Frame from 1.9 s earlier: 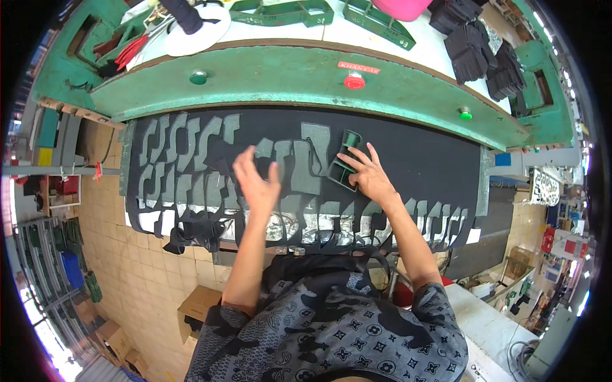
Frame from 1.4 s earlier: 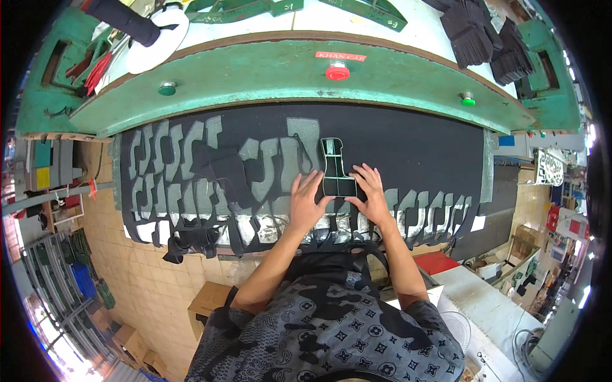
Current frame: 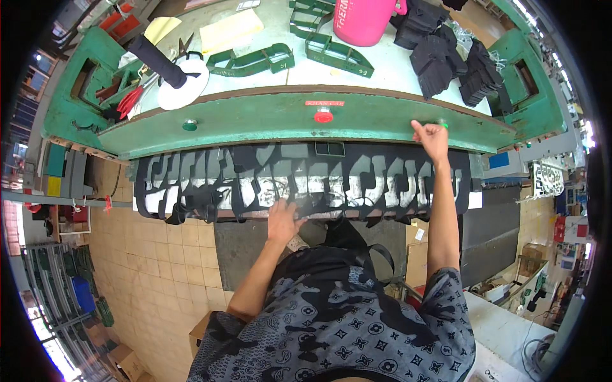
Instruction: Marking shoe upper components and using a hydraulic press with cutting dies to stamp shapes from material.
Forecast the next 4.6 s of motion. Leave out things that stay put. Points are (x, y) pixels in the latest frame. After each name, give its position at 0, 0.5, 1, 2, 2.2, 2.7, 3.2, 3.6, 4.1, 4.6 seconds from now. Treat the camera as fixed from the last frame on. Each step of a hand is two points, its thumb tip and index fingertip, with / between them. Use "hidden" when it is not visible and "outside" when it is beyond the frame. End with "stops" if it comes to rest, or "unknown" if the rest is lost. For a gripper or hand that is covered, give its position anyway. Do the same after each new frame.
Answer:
green boot-shaped cutting die: (330, 148) hidden hidden (341, 153) (331, 172) (331, 134) (332, 135) (330, 137) (331, 135) (341, 132)
sliding press table covered with black fabric: (302, 170) (299, 176) (293, 172) (296, 185) (296, 185) (296, 185) (296, 185) (296, 185) (298, 180) (303, 170)
black cut fabric piece: hidden hidden hidden (332, 141) (316, 144) (250, 133) (257, 133) stops
left hand: (303, 221)/(295, 208) (304, 217)/(300, 202) (307, 210)/(303, 193) (321, 181)/(310, 159) (322, 163)/(315, 159) (283, 146)/(273, 130) (329, 172)/(324, 154) (328, 174)/(324, 157) (330, 171)/(326, 154) (308, 209)/(298, 195)
right hand: (410, 126)/(415, 142) (350, 221)/(357, 201) (349, 209)/(359, 195) (357, 158)/(344, 155) (344, 173)/(329, 174) (356, 123)/(330, 140) (335, 167)/(336, 148) (334, 167)/(334, 148) (336, 164)/(337, 145) (419, 102)/(419, 121)

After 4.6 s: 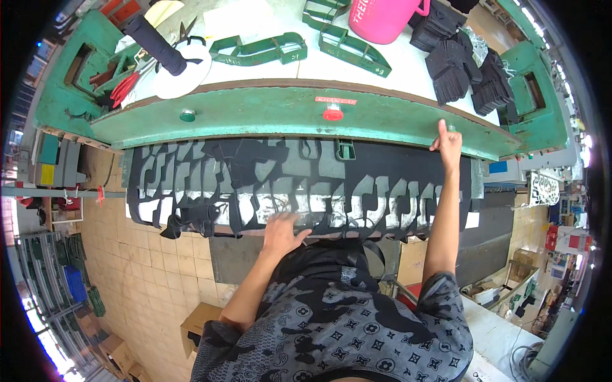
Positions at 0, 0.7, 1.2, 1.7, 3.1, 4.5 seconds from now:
green boot-shaped cutting die: (346, 149) hidden hidden (338, 143) (363, 161) (359, 164)
sliding press table covered with black fabric: (302, 179) (301, 181) (302, 180) (299, 178) (315, 177) (315, 177)
left hand: (308, 229)/(297, 213) (308, 234)/(304, 218) (307, 229)/(300, 215) (330, 199)/(324, 192) (293, 170)/(276, 151) (348, 189)/(343, 175)
right hand: (433, 126)/(430, 145) (346, 235)/(354, 220) (347, 229)/(355, 218) (332, 172)/(346, 155) (376, 155)/(352, 168) (370, 193)/(370, 172)

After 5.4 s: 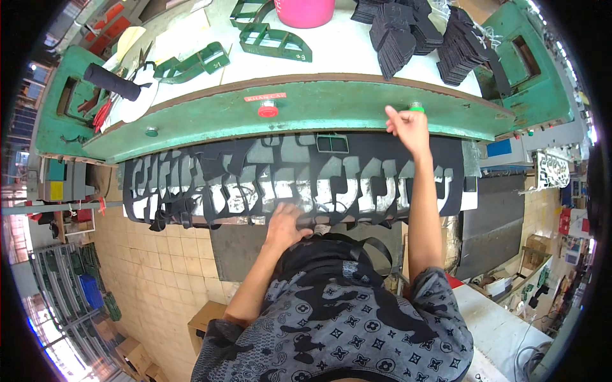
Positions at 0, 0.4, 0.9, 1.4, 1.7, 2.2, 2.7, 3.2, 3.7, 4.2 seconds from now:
green boot-shaped cutting die: (332, 143) (332, 143) (332, 143) (332, 143) (325, 136) (349, 143) (338, 152) (334, 119) stops
black cut fabric piece: hidden hidden hidden hidden hidden (350, 158) (264, 144) (260, 140) stops
left hand: (308, 229)/(302, 211) (311, 221)/(308, 205) (309, 217)/(305, 203) (309, 225)/(303, 209) (322, 188)/(310, 162) (332, 188)/(315, 153) (258, 143)/(249, 130) (316, 159)/(309, 137) (335, 173)/(329, 150) (332, 172)/(326, 150)
right hand: (383, 113)/(386, 129) (353, 220)/(360, 205) (343, 215)/(361, 200) (342, 217)/(362, 204) (332, 167)/(346, 154) (368, 154)/(350, 151) (372, 159)/(335, 164) (339, 153)/(348, 137) (338, 158)/(338, 138) (340, 154)/(344, 129)

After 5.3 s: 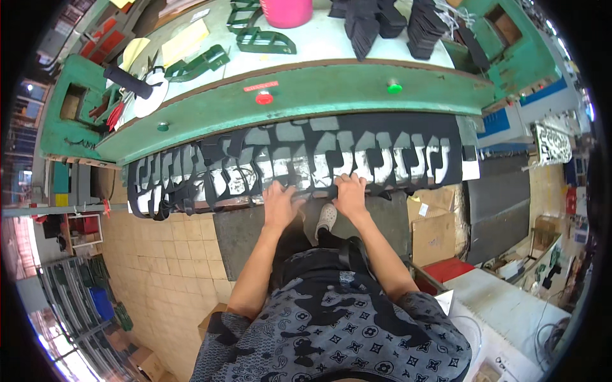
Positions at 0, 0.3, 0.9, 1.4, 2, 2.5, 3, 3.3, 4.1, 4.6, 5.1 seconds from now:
green boot-shaped cutting die: hidden hidden (326, 115) (346, 137) (358, 176) (395, 148) (371, 145) (350, 155) (341, 133) (344, 139) (343, 138)
sliding press table covered with black fabric: (292, 156) (292, 152) (288, 169) (293, 175) stops
black cut fabric piece: hidden hidden hidden (308, 115) (321, 119) (337, 158) (338, 149) (330, 156) (252, 156) stops
left hand: (303, 201)/(296, 191) (303, 199)/(295, 189) (296, 181)/(291, 175) (311, 163)/(310, 151) (332, 125)/(328, 121) (340, 150)/(337, 150) (338, 144)/(337, 143) (330, 149)/(331, 147) (343, 161)/(328, 137) (339, 162)/(332, 144) (339, 161)/(332, 143)
right hand: (334, 200)/(336, 184) (336, 195)/(336, 183) (323, 135)/(333, 122) (338, 150)/(334, 154) (359, 187)/(345, 195) (391, 159)/(381, 164) (368, 157)/(354, 165) (350, 164)/(337, 172) (358, 153)/(359, 129) (356, 163)/(360, 139) (355, 163)/(355, 142)

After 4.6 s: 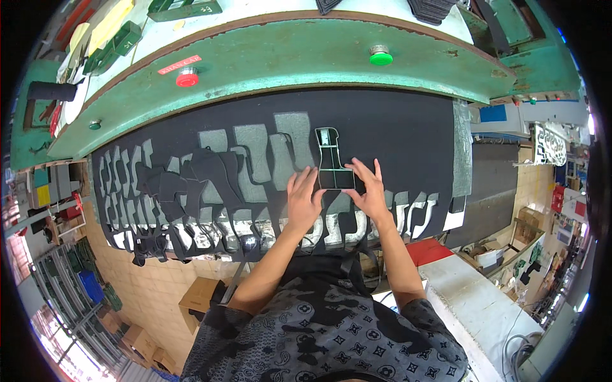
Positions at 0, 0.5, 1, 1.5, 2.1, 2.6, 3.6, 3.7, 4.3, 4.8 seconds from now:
green boot-shaped cutting die: (333, 162) (332, 161) (333, 154) (348, 158) (348, 158) (348, 158) (358, 210) (358, 212) (384, 167) (387, 174)
sliding press table covered with black fabric: (273, 174) (273, 174) (272, 167) (268, 156) (274, 150) (274, 152) (272, 175) stops
black cut fabric piece: hidden hidden hidden hidden hidden hidden (319, 171) (319, 171) (325, 177) (335, 205)
left hand: (324, 189)/(316, 167) (325, 187)/(316, 165) (326, 181)/(315, 159) (315, 238)/(311, 227) (319, 237)/(316, 226) (321, 237)/(316, 226) (335, 203)/(329, 181) (327, 176)/(316, 153) (332, 177)/(319, 143) (326, 214)/(333, 208)
right hand: (345, 189)/(354, 160) (345, 189)/(347, 164) (345, 181)/(350, 154) (351, 164)/(365, 167) (349, 237)/(358, 217) (347, 231)/(360, 217) (376, 223)/(355, 205) (374, 224)/(355, 207) (369, 191)/(381, 174) (339, 209)/(351, 176)

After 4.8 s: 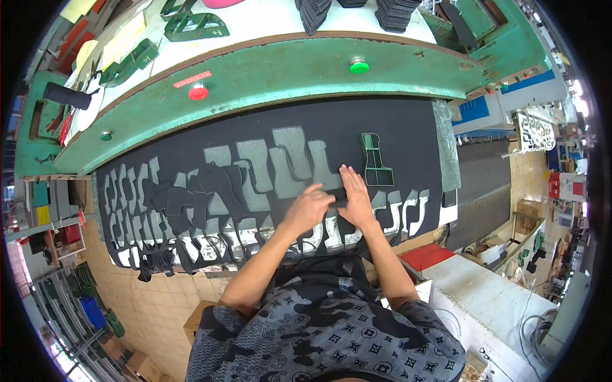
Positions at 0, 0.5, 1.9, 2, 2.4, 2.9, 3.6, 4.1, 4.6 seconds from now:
green boot-shaped cutting die: (376, 162) (376, 162) (376, 162) (376, 162) (373, 153) (324, 205) (355, 144) (363, 152) (348, 125)
black cut fabric piece: (333, 195) (336, 193) (215, 112) (244, 147) (283, 178) (299, 193) (225, 185) stops
left hand: (325, 206)/(331, 199) (336, 194)/(329, 191) (234, 117)/(234, 117) (262, 144)/(259, 136) (280, 172)/(281, 156) (289, 192)/(283, 196) unknown
right hand: (337, 203)/(344, 170) (337, 196)/(339, 185) (325, 193)/(332, 188) (329, 193)/(337, 184) (369, 170)/(376, 162) (330, 215)/(318, 217) (369, 137)/(346, 144) (358, 195)/(367, 165) (353, 163)/(354, 141)

